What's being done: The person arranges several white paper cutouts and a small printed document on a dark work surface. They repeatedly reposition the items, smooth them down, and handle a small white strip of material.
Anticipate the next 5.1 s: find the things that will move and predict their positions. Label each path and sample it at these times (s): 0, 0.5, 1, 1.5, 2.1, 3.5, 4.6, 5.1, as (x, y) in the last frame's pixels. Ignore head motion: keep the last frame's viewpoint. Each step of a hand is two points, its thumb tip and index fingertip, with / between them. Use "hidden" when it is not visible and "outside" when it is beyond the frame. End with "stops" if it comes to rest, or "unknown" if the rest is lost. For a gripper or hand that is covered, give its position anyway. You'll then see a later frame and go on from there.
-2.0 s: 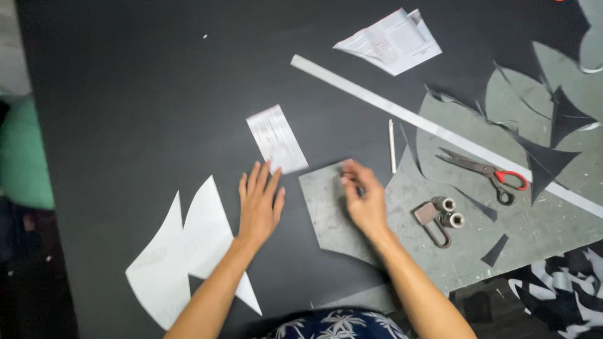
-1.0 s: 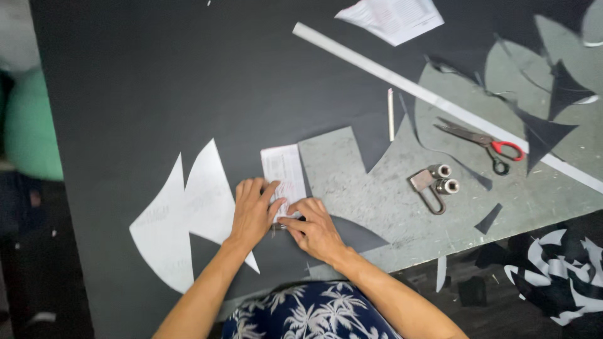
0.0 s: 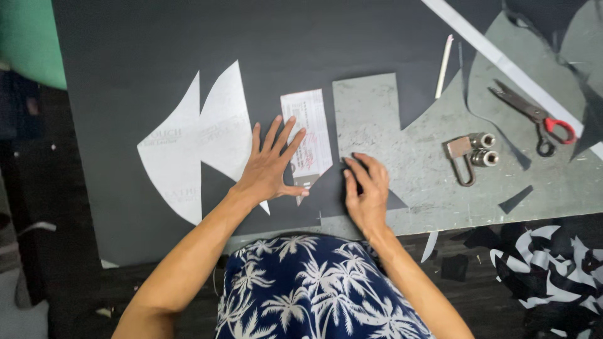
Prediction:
left hand: (306, 202)/(302, 131) (304, 200)/(304, 128) (301, 201)/(304, 130) (296, 205)/(305, 127) (296, 211)/(304, 131) (308, 151)/(317, 109) (308, 163)/(320, 111) (304, 170)/(321, 112)
right hand: (347, 173)/(347, 160) (316, 195)/(314, 173) (309, 205)/(306, 180) (311, 203)/(308, 179) (310, 203)/(304, 184) stops

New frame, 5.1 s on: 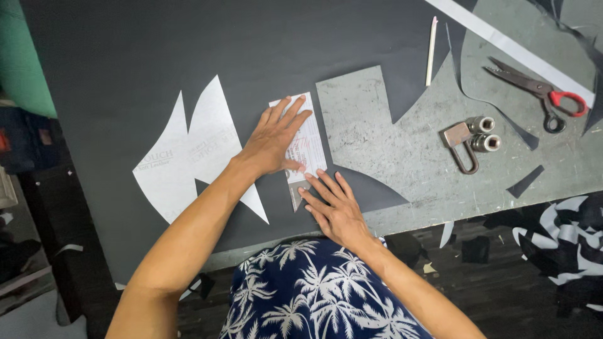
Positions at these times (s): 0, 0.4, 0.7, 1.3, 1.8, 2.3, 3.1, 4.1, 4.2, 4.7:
narrow pointed newspaper pattern: (302, 146) (302, 145) (306, 148) (300, 144) (303, 143) (307, 145) (299, 145) (295, 143) (294, 143) (284, 147)
white fin-shaped cutout with concave upper edge: (166, 165) (166, 165) (166, 165) (166, 165) (166, 165) (166, 165) (166, 165) (166, 165) (166, 165) (146, 178)
left hand: (300, 174)/(310, 114) (297, 177)/(310, 114) (299, 177)/(312, 112) (301, 183)/(314, 114) (295, 184)/(311, 113) (293, 188)/(310, 112) (298, 182)/(313, 113) (300, 175)/(298, 108) (296, 162)/(279, 112) (196, 175)/(155, 161)
right hand: (310, 209)/(299, 191) (400, 162)/(407, 141) (483, 123)/(509, 102) (481, 131)/(497, 110) (476, 132)/(492, 111) (469, 131)/(489, 109) (474, 131)/(498, 107) (304, 172)/(298, 140) stops

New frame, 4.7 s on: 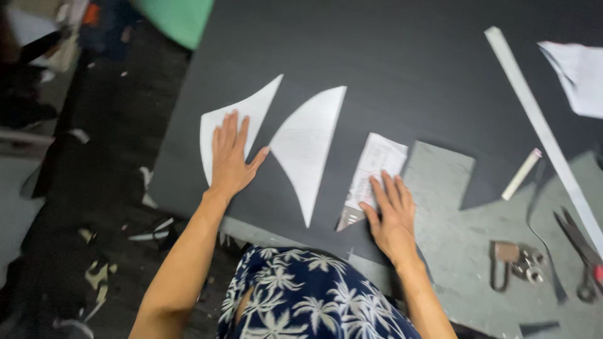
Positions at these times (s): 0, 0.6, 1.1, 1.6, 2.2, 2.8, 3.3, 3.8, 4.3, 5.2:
narrow pointed newspaper pattern: (374, 177) (371, 176) (379, 179) (587, 83) outside stops
wide newspaper pattern with green photo: (579, 75) (579, 75) (579, 75) (579, 75) outside outside (367, 177) (354, 193) (359, 197) (353, 196)
white fin-shaped cutout with convex upper edge: (307, 146) (311, 145) (303, 146) (289, 142) (279, 142) (302, 138) (308, 139) stops
left hand: (267, 150)/(245, 118) (309, 186)/(302, 142) (305, 181)/(297, 144) (293, 177)/(285, 147) (283, 178)/(273, 149) (309, 170)/(301, 140) (364, 146)/(378, 126) (346, 162)/(342, 125) (340, 219)/(356, 175) (332, 215)/(358, 159)
right hand: (363, 206)/(375, 179) (363, 206)/(374, 179) (361, 204)/(368, 184) (582, 83)/(575, 81) outside outside (383, 230)/(381, 223) (380, 233)/(374, 221) (384, 251)/(375, 233) (373, 244)/(379, 225)

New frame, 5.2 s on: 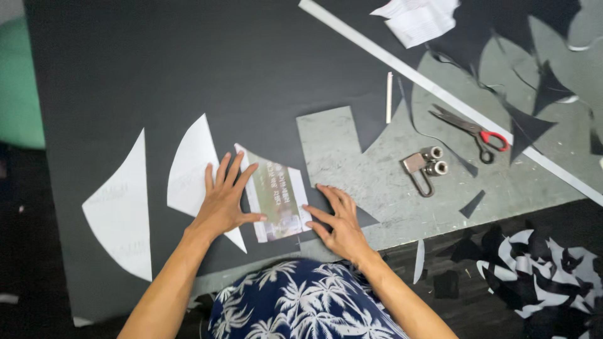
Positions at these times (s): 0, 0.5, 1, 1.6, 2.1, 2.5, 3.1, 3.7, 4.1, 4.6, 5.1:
left hand: (265, 225)/(256, 165) (262, 238)/(255, 168) (265, 246)/(260, 169) (270, 252)/(268, 183) stops
right hand: (310, 227)/(305, 209) (309, 231)/(306, 212) (310, 236)/(307, 215) (310, 236)/(307, 215) (311, 237)/(307, 216) (311, 238)/(307, 216) (310, 237)/(307, 216) (310, 237)/(307, 216) (310, 237)/(306, 216) (311, 238)/(307, 217) (347, 205)/(348, 189)

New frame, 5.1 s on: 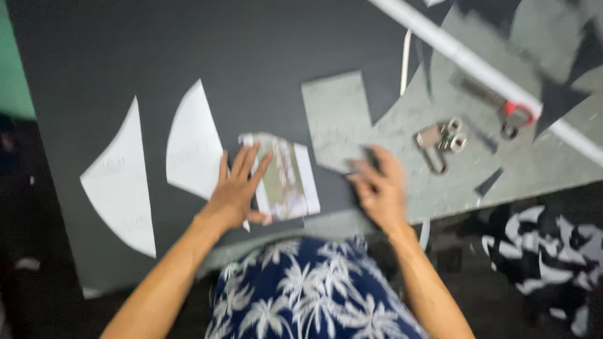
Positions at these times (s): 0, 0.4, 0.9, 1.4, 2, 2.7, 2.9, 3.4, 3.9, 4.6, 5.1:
metal socket: (452, 126) (450, 125) (322, 140) (279, 151) (269, 151) stops
metal socket: (455, 143) (454, 141) (330, 154) (295, 178) (295, 189) stops
white marking pencil: (405, 62) (405, 62) (405, 62) (405, 62) (405, 62) (335, 92) (317, 140) (349, 147) (347, 149) (339, 152) (336, 150)
left hand: (266, 227)/(269, 155) (268, 224)/(270, 153) (268, 225)/(270, 154) (269, 225)/(269, 153) (267, 227)/(259, 145) (273, 139)/(274, 124) (311, 140)/(309, 128) (344, 157)/(341, 138) (343, 156)/(335, 140) (321, 159)/(323, 151) (320, 163)/(321, 149)
right hand: (354, 180)/(356, 163) (442, 133)/(455, 114) (331, 150)/(332, 130) (280, 184)/(282, 143) (276, 158)/(280, 138) (345, 112)/(343, 101) (320, 161)/(323, 147) (356, 143)/(347, 139) (359, 143)/(356, 141) (360, 138)/(361, 132) (354, 133)/(348, 131)

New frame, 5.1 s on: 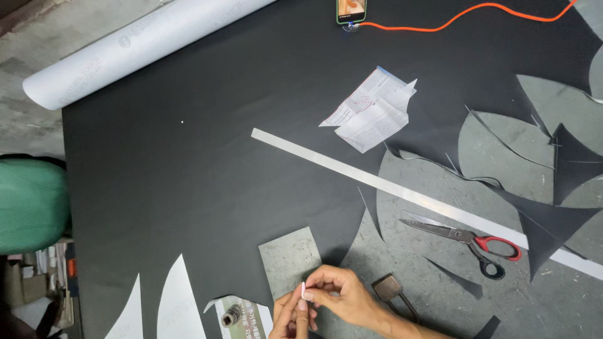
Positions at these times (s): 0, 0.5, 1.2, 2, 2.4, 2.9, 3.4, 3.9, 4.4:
white marking pencil: (303, 301) (306, 304) (310, 306) (319, 317) (314, 319) (335, 290) (338, 289) (341, 285) (340, 285)
left hand: (302, 304)/(303, 288) (307, 304)/(305, 289) (311, 304)/(309, 291) (315, 308)/(318, 289) (304, 302)/(312, 288) (317, 287)/(319, 275) (319, 292)/(321, 282) (320, 285)/(326, 276) (322, 286)/(326, 278)
right hand: (308, 294)/(305, 289) (312, 295)/(305, 293) (313, 298)/(311, 297) (323, 301)/(322, 297) (333, 305)/(332, 304) (326, 302)/(327, 297) (336, 300)/(326, 286) (340, 294)/(332, 289) (340, 294)/(329, 287)

